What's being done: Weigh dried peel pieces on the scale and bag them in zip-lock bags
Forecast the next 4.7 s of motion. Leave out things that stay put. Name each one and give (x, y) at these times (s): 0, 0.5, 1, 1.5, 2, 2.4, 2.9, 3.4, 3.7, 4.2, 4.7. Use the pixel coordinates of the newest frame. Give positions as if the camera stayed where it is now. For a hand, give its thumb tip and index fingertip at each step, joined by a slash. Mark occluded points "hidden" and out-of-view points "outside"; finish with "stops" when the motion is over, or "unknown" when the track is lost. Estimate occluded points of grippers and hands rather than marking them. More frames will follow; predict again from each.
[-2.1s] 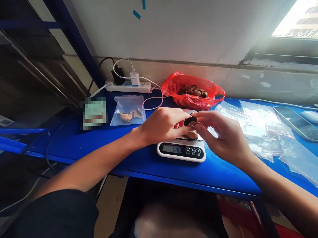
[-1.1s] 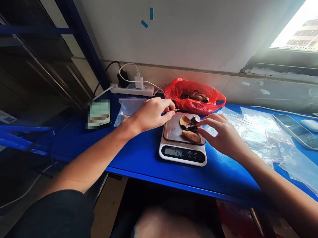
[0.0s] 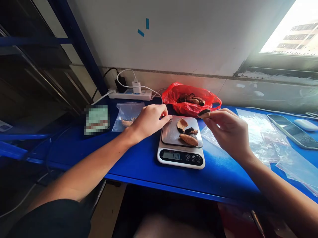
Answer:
narrow dried peel piece: (170, 120) (172, 124) (171, 125) (171, 125) (171, 125) (172, 119) (171, 112) (169, 108) (168, 107) (171, 116) (174, 126)
triangular dried peel piece: (204, 114) (207, 117) (215, 114) (218, 112) (206, 119) (193, 124) stops
cup-shaped dried peel piece: (182, 124) (182, 124) (182, 124) (182, 124) (182, 124) (182, 124) (182, 124) (182, 124) (182, 126) (193, 125) (209, 125)
left hand: (171, 117)/(166, 118) (175, 115)/(170, 119) (173, 115)/(170, 118) (173, 117)/(170, 119) (175, 123)/(171, 122) (170, 120)/(169, 120) (167, 114)/(168, 113) (167, 111)/(168, 109) (166, 110)/(167, 107) (170, 116)/(170, 115) (173, 115)/(172, 115)
right hand: (205, 120)/(205, 122) (207, 124)/(207, 121) (208, 120)/(216, 119) (213, 116)/(217, 120) (209, 120)/(205, 121) (196, 120)/(197, 122) (196, 117)/(194, 120) (181, 118)/(175, 115) (181, 122)/(177, 115) (202, 116)/(195, 118) (210, 123)/(211, 124)

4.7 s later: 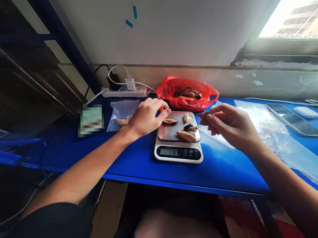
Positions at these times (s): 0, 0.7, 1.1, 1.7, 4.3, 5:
clear zip-lock bag: hidden hidden hidden hidden (175, 212) (141, 163)
left hand: (168, 111)/(168, 111) (168, 111)/(168, 112) (168, 113)/(169, 113) (166, 110)/(166, 110) (199, 191)/(179, 202) (157, 180)/(164, 116)

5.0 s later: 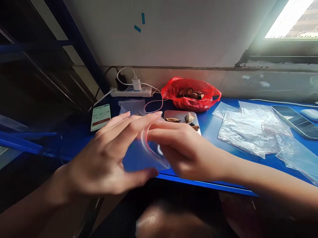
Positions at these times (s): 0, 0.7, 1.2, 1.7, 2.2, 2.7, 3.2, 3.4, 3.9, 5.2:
large oval dried peel piece: (189, 134) (189, 134) (188, 134) (156, 133) hidden hidden hidden hidden hidden hidden
clear zip-lock bag: (147, 151) (148, 129) (154, 129) (148, 135) (149, 128) (151, 130) (149, 119) (161, 125) (191, 139) (184, 139)
left hand: (159, 168)/(168, 112) (153, 140)/(154, 101) (160, 141)/(162, 103) (169, 141)/(167, 102) (162, 133)/(157, 98) (167, 133)/(163, 102) (171, 116)/(151, 83) (177, 114)/(165, 84) (175, 104)/(180, 116) (171, 111)/(171, 119)

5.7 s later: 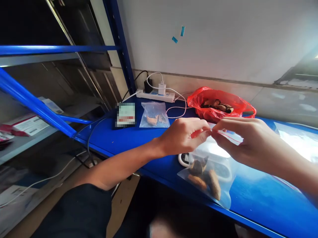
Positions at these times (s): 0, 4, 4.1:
clear zip-lock bag: (210, 165) (165, 128) (165, 128)
clear zip-lock bag: hidden (276, 146) (290, 151)
right hand: (215, 135)/(214, 138) (281, 157)/(273, 162) (293, 146)/(284, 147)

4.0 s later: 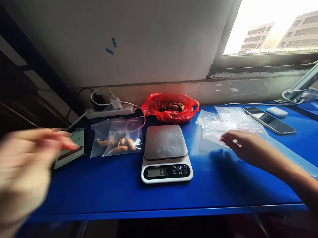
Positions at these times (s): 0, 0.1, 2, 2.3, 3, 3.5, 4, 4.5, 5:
clear zip-lock bag: (218, 132) (222, 137) hidden hidden (125, 133) stops
handful of dried peel pieces: hidden hidden hidden hidden hidden (167, 105) (167, 101) (161, 137) (159, 139)
right hand: (222, 141)/(221, 146) (221, 134)/(217, 135) (195, 184)/(185, 171) (195, 183)/(184, 171) (167, 105)/(163, 105) (172, 109)/(162, 108) (171, 109)/(163, 105) (163, 152)/(155, 136) (182, 153)/(176, 142)

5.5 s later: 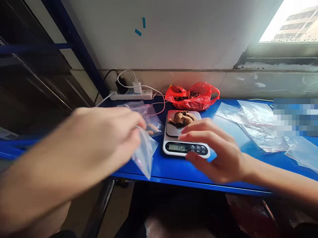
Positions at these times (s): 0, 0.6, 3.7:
clear zip-lock bag: (144, 151) (168, 155) (148, 108)
left hand: (146, 146)/(157, 137) (161, 158)/(177, 150) (144, 106)/(146, 112)
right hand: (190, 153)/(185, 140) (188, 175)/(184, 176) (204, 105)/(200, 102)

